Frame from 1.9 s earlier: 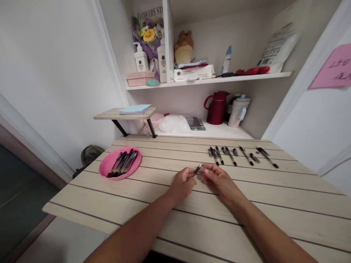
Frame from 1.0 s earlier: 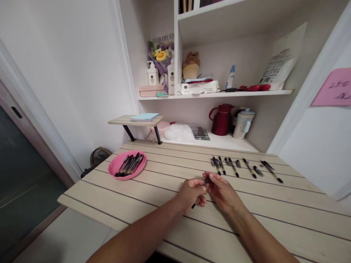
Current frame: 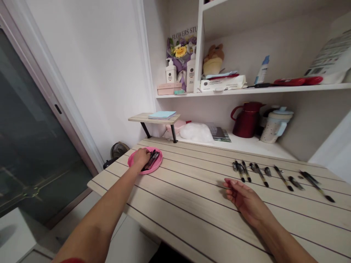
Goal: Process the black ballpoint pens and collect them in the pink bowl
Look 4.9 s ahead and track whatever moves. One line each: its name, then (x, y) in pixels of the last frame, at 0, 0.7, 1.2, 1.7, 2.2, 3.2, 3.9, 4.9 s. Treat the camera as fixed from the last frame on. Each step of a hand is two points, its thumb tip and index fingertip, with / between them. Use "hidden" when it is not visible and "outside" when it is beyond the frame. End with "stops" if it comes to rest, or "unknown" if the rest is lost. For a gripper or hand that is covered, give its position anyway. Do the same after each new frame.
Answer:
black ballpoint pen: (147, 159) hidden hidden (176, 155) (205, 174) (210, 178) (175, 151) hidden
black ballpoint pen: (240, 171) (240, 171) (240, 171) (240, 171) (240, 171) (240, 171) (240, 171) (200, 167)
clear and black pen cap: (234, 167) (234, 167) (234, 167) (234, 167) (230, 168) (219, 171) (181, 145) hidden
left hand: (150, 155)/(149, 157) (192, 173)/(194, 170) (145, 157)/(145, 157) (176, 159)/(175, 157) (204, 174)/(211, 177) (208, 182)/(210, 181) (175, 156)/(176, 152) (203, 160)/(204, 163)

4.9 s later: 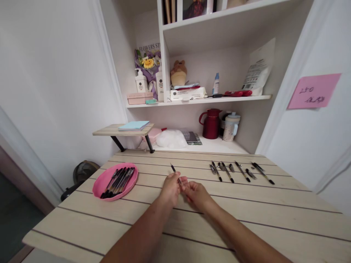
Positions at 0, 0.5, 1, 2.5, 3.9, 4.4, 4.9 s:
black ballpoint pen: (178, 178) (181, 189) (183, 190) (199, 191) (199, 192) (196, 189) (194, 186)
clear and black pen cap: (212, 169) (212, 169) (212, 169) (212, 169) (212, 169) (212, 169) (202, 172)
small silver pen tip: hidden hidden hidden (204, 180) (204, 181) (201, 177) (197, 176)
left hand: (178, 172)/(180, 174) (181, 176)/(185, 179) (183, 177)/(187, 181) (201, 191)/(204, 194) (201, 191)/(204, 195) (198, 189)/(201, 192) (195, 186)/(198, 189)
right hand: (185, 185)/(186, 194) (210, 164)/(209, 162) (207, 163)/(205, 161) (205, 178)/(202, 179) (204, 180)/(202, 181) (208, 178)/(206, 175) (204, 176)/(202, 176)

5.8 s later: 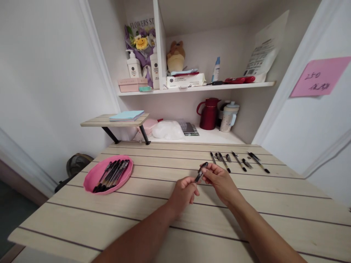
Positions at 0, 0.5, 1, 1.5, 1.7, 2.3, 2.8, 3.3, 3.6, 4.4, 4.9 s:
black ballpoint pen: (195, 182) (194, 181) (191, 182) (192, 181) (192, 181) (173, 166) (110, 167) hidden hidden hidden hidden
black ballpoint pen: (214, 161) (214, 161) (214, 161) (214, 161) (214, 161) (214, 161) (214, 161) (214, 161) (214, 159) (180, 172) (182, 174)
clear and black pen cap: (203, 168) (202, 170) (201, 172) (202, 172) (201, 171) (178, 155) (115, 161) hidden hidden hidden hidden
left hand: (197, 185)/(201, 185) (195, 184)/(198, 187) (194, 185)/(198, 188) (194, 184)/(198, 185) (195, 185)/(199, 188) (174, 169)/(175, 165) (113, 170)/(112, 173) (190, 166)/(192, 167) (194, 175)/(197, 175) (180, 165)/(183, 165) (183, 165)/(186, 167)
right hand: (202, 169)/(202, 169) (200, 171)/(199, 170) (198, 174)/(197, 173) (198, 172)/(200, 179) (197, 173)/(199, 180) (191, 182)/(190, 185) (188, 189)/(187, 190) (207, 168)/(208, 169) (215, 165)/(215, 165) (215, 156)/(214, 157) (210, 163)/(208, 164)

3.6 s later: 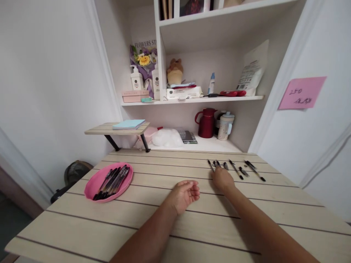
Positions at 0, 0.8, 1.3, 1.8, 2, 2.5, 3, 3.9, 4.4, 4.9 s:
black ballpoint pen: (212, 167) (179, 179) (181, 180) (197, 187) (198, 188) (203, 190) stops
left hand: (193, 183)/(195, 183) (179, 173)/(182, 173) (183, 173)/(186, 175) (199, 187)/(198, 189) (200, 188)/(199, 190) (203, 193)/(202, 194) stops
right hand: (213, 173)/(213, 174) (213, 164)/(213, 165) (209, 171)/(207, 173) (204, 183)/(204, 183) (208, 182)/(207, 180) (212, 180)/(210, 177) (210, 183)/(208, 176) (207, 185)/(207, 186) stops

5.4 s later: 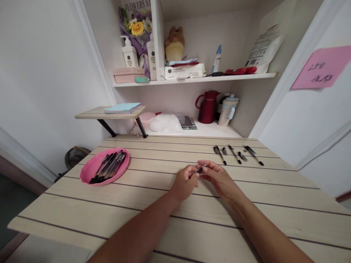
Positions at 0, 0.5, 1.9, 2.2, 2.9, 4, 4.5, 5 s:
black ballpoint pen: (196, 175) (196, 175) (192, 171) (191, 171) (192, 170) (195, 175) (190, 165) (109, 162)
clear and black pen cap: (216, 150) (216, 150) (216, 150) (216, 150) (201, 159) (203, 165) (196, 155) (117, 149)
small silver pen tip: (203, 168) (204, 169) (197, 162) (197, 162) hidden hidden hidden hidden
left hand: (198, 175)/(199, 177) (198, 176)/(199, 176) (195, 170)/(194, 172) (194, 170)/(193, 172) (194, 170)/(194, 172) (198, 177)/(200, 179) (191, 170)/(194, 168) (115, 159)/(118, 158)
right hand: (203, 169)/(201, 166) (203, 169)/(202, 169) (215, 151)/(215, 148) (221, 143)/(220, 145) (202, 158)/(203, 164) (201, 167)/(203, 170) (199, 168)/(198, 167) (195, 179)/(194, 178)

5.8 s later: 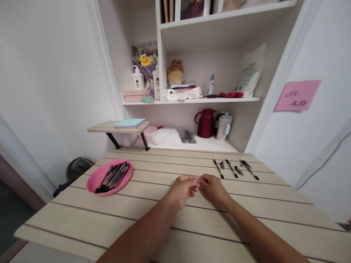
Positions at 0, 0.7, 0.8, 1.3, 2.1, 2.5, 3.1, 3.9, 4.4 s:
black ballpoint pen: (218, 169) (183, 181) (184, 182) (186, 183) (200, 187) stops
left hand: (198, 183)/(198, 182) (182, 173)/(185, 173) (183, 173)/(186, 174) (186, 173)/(190, 176) (203, 186)/(205, 187) stops
right hand: (201, 181)/(201, 186) (191, 183)/(195, 189) (201, 172)/(204, 174) (211, 163)/(213, 158) (210, 171)/(209, 172) (208, 173)/(208, 175) (205, 177)/(206, 180) (206, 177)/(202, 176) (207, 176)/(204, 174)

